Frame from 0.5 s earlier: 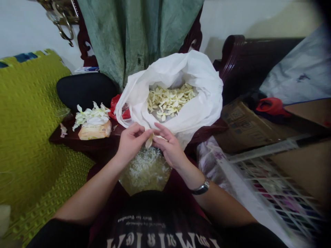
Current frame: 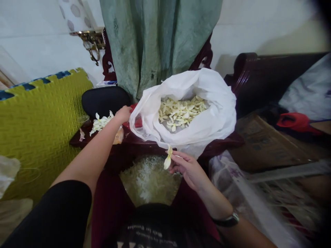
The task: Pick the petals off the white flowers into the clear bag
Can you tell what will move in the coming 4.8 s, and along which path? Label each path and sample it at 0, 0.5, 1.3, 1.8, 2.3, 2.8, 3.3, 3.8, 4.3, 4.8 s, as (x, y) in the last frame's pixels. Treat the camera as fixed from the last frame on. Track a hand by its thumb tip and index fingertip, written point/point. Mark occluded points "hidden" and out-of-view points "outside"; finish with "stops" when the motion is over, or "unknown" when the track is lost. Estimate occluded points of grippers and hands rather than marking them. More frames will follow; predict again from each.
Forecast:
white flower cluster: (168, 159) (172, 157) (161, 154) (164, 154) (162, 155) (162, 154) (161, 154) (161, 155) (163, 156) (155, 158)
right hand: (171, 156)/(167, 154) (175, 155)/(171, 155) (165, 153)/(161, 152) (170, 153)/(164, 153) (166, 155)/(162, 156) (165, 155)/(163, 157) (165, 155)/(163, 158) (166, 154)/(164, 155) (165, 155)/(165, 154) (184, 147)/(182, 148)

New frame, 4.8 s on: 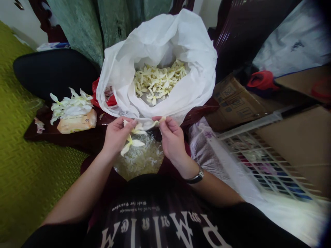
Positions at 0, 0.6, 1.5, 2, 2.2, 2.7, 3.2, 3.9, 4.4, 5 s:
white flower cluster: (132, 138) (134, 143) (138, 137) (135, 139) (137, 141) (136, 138) (127, 134) (127, 138) (130, 137) (134, 141)
left hand: (137, 121)/(134, 124) (144, 127)/(141, 126) (146, 132)/(140, 131) (146, 132)/(132, 131) (148, 133)/(136, 131) (144, 130)/(135, 132) (133, 124)/(127, 125) (138, 129)/(131, 132) (139, 124)/(136, 131) (145, 132)/(144, 134)
right hand: (161, 120)/(160, 122) (141, 133)/(140, 129) (144, 127)/(145, 128) (144, 128)/(141, 126) (145, 124)/(143, 126) (149, 124)/(148, 125) (169, 115)/(168, 117) (165, 116)/(164, 120) (157, 127)/(157, 125) (143, 139)/(141, 131)

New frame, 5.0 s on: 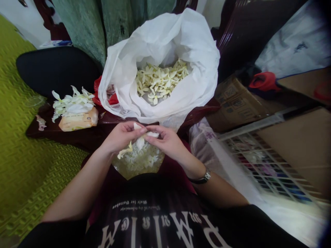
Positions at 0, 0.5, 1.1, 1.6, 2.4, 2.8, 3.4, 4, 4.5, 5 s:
white flower cluster: (136, 139) (139, 139) (132, 138) (127, 140) (142, 137) (139, 137) (139, 135) (140, 132) (141, 134) (140, 130)
left hand: (147, 130)/(146, 132) (147, 131)/(142, 135) (143, 127)/(135, 133) (142, 116)/(143, 118) (148, 134)/(148, 131) (150, 133)/(143, 135) (148, 132)/(143, 134) (144, 128)/(141, 132) (144, 130)/(135, 133) (142, 128)/(141, 130)
right hand: (144, 138)/(143, 130) (146, 135)/(146, 131) (161, 125)/(161, 126) (158, 129)/(156, 125) (144, 137)/(142, 134) (140, 139)/(141, 139) (142, 136)/(141, 137) (142, 133)/(141, 137) (142, 133)/(140, 134) (143, 131)/(145, 130)

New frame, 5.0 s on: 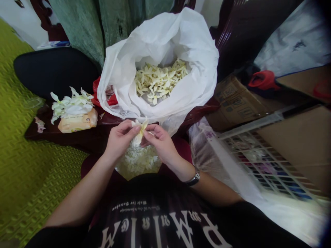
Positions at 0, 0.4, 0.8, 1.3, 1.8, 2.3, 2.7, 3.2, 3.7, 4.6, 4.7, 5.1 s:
white flower cluster: (140, 131) (142, 131) (128, 128) (142, 130) (141, 132) (139, 134) (127, 132) (128, 141) (137, 136) (140, 133) (141, 133) (133, 127)
left hand: (141, 129)/(140, 131) (141, 128)/(135, 130) (131, 120)/(123, 124) (148, 131)/(147, 126) (150, 130)/(142, 133) (147, 129)/(136, 131) (134, 122)/(127, 125) (140, 118)/(144, 124) (140, 117)/(144, 120) (146, 130)/(140, 132) (146, 131)/(141, 130) (135, 121)/(131, 121)
right hand: (143, 131)/(144, 131) (147, 128)/(147, 129) (162, 123)/(164, 122) (146, 132)/(145, 132) (146, 133)/(144, 134) (146, 131)/(148, 133) (164, 120)/(163, 123) (147, 130)/(147, 128) (140, 134)/(141, 130) (145, 131)/(145, 127) (144, 130)/(145, 128) (165, 116)/(164, 119)

